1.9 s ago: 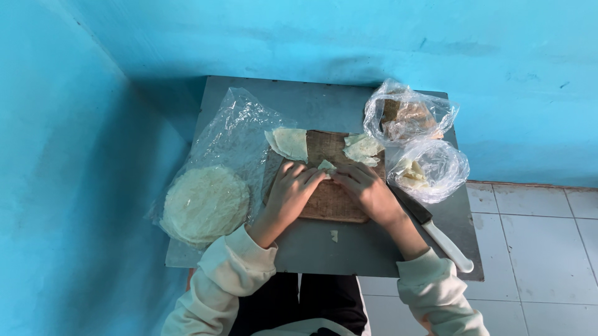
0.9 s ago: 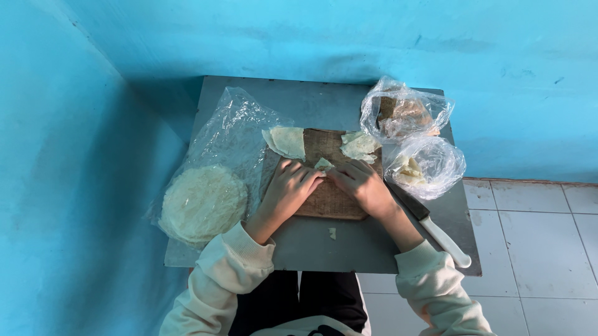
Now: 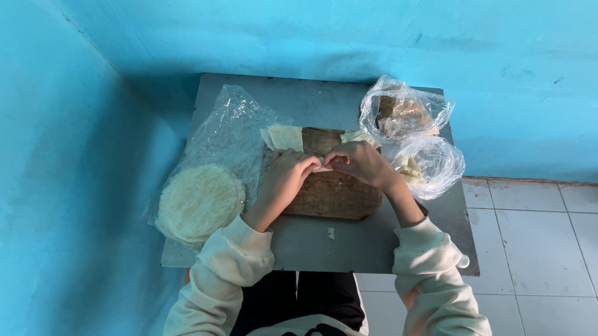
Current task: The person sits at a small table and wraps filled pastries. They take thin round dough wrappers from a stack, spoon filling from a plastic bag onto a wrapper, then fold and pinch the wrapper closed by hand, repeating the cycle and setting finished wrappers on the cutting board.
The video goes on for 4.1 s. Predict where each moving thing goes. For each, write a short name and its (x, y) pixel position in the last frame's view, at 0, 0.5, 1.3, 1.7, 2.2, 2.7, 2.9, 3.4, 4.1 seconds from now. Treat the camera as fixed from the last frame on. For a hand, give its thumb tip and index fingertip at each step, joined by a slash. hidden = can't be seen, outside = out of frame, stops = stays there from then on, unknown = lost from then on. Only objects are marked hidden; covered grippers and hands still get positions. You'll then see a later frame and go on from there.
right hand: (330, 166)/(326, 160) (338, 176)/(329, 165) (330, 170)/(331, 160) (332, 169)/(332, 162) (333, 171)/(333, 163) (331, 173)/(329, 162) stops

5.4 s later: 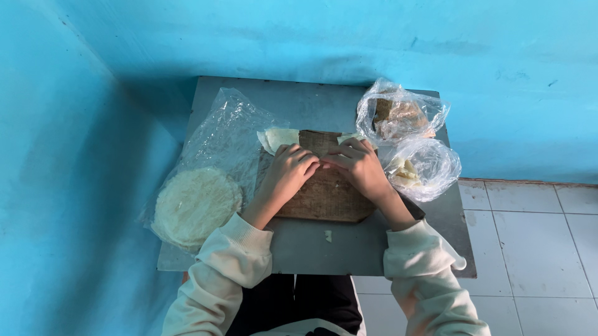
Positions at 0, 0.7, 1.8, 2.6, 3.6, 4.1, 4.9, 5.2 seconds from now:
rolled filled dough wrapper: (320, 162) (319, 161) (318, 160) (321, 156) (319, 167) outside hidden hidden
left hand: (317, 165)/(314, 161) (315, 165)/(315, 160) (317, 162)/(314, 158) (313, 161)/(312, 156) (295, 156)/(301, 143) (299, 182)/(300, 172) (302, 159)/(303, 151) (291, 149)/(297, 137)
right hand: (327, 168)/(327, 159) (324, 162)/(324, 155) (327, 165)/(325, 155) (331, 159)/(329, 149) (332, 170)/(329, 157) (421, 330)/(412, 330) (353, 227)/(350, 225) (358, 234)/(354, 232)

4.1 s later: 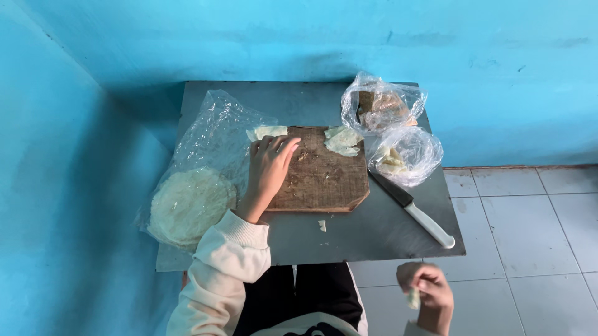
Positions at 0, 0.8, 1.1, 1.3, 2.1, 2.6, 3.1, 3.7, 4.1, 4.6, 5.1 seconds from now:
triangular dough wrapper: hidden hidden hidden hidden (282, 136) (281, 138) (296, 141) (302, 162) (301, 160) stops
left hand: (295, 148)/(296, 138) (296, 135)/(296, 127) (284, 127)/(289, 115) (278, 128)/(282, 113) (276, 135)/(270, 126) (279, 128)/(273, 128) (297, 137)/(293, 133) (297, 159)/(294, 148) (296, 157)/(294, 147) (296, 153)/(293, 146) (291, 140)/(288, 141)
right hand: (422, 284)/(414, 286) (350, 204)/(346, 204) (354, 211)/(351, 211) (357, 213)/(354, 213) (418, 219)/(410, 225) (319, 145)/(317, 137) (307, 146)/(313, 126) (305, 156)/(306, 142) (301, 155)/(301, 140) (317, 146)/(315, 135) (367, 133)/(363, 150)

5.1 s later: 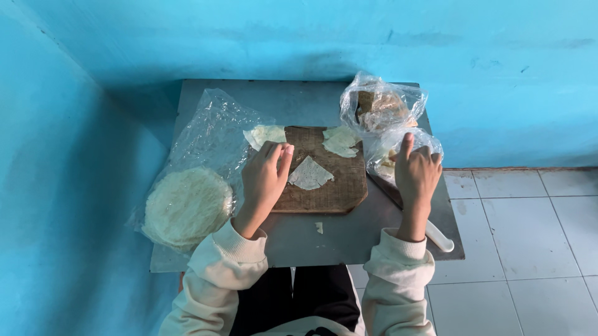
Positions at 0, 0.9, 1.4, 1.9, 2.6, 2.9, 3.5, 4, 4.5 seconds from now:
triangular dough wrapper: (309, 175) (309, 175) (300, 169) (298, 167) (306, 166) (308, 161) stops
small black spoon: (358, 113) (358, 113) (358, 113) (358, 113) hidden hidden (366, 86) (362, 89) (362, 100)
left hand: (291, 148)/(287, 150) (284, 155)/(282, 153) (288, 160)/(282, 154) (289, 158)/(279, 153) (293, 165)/(282, 162) (302, 165)/(283, 161) (298, 153)/(283, 157) (295, 147)/(284, 155) (293, 154)/(278, 161)
right hand: (409, 135)/(399, 159) (334, 154)/(317, 155) (314, 156)/(302, 152) (303, 163)/(300, 144) (342, 130)/(346, 121) (352, 106)/(370, 99) (371, 87)/(377, 76) (360, 84)/(367, 69) (366, 96)/(376, 89)

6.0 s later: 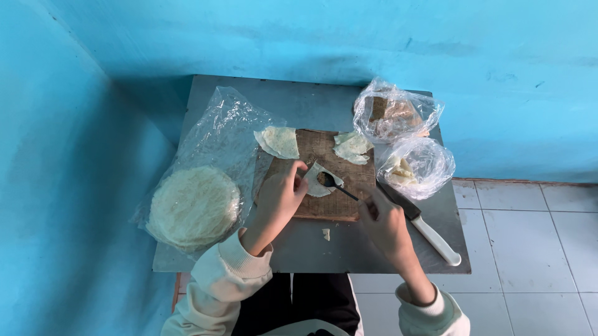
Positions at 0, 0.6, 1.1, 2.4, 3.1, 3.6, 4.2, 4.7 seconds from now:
small black spoon: (340, 189) (335, 187) (329, 187) (381, 115) (398, 150) (344, 187) (333, 187) (331, 188)
right hand: (362, 206)/(362, 190) (356, 219)/(352, 195) (351, 225)/(344, 197) (389, 116)/(383, 121) (422, 170)/(415, 160) (370, 204)/(364, 191) (353, 221)/(350, 196) (355, 230)/(347, 196)

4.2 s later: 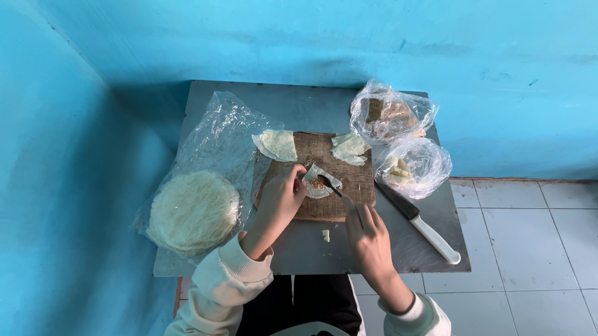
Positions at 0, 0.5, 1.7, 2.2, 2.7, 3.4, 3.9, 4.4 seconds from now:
small black spoon: (333, 188) (330, 189) (325, 188) (332, 192) (391, 115) (388, 117) (384, 159) (349, 184)
left hand: (304, 182)/(302, 172) (304, 184)/(301, 174) (302, 182)/(300, 172) (305, 186)/(304, 172) (310, 183)/(300, 187) (312, 182)/(302, 189) stops
right hand: (352, 221)/(349, 197) (354, 229)/(346, 197) (349, 227)/(342, 198) (365, 227)/(354, 201) (401, 134)/(400, 117) (399, 120)/(395, 113) (406, 179)/(400, 169) (375, 197)/(369, 184)

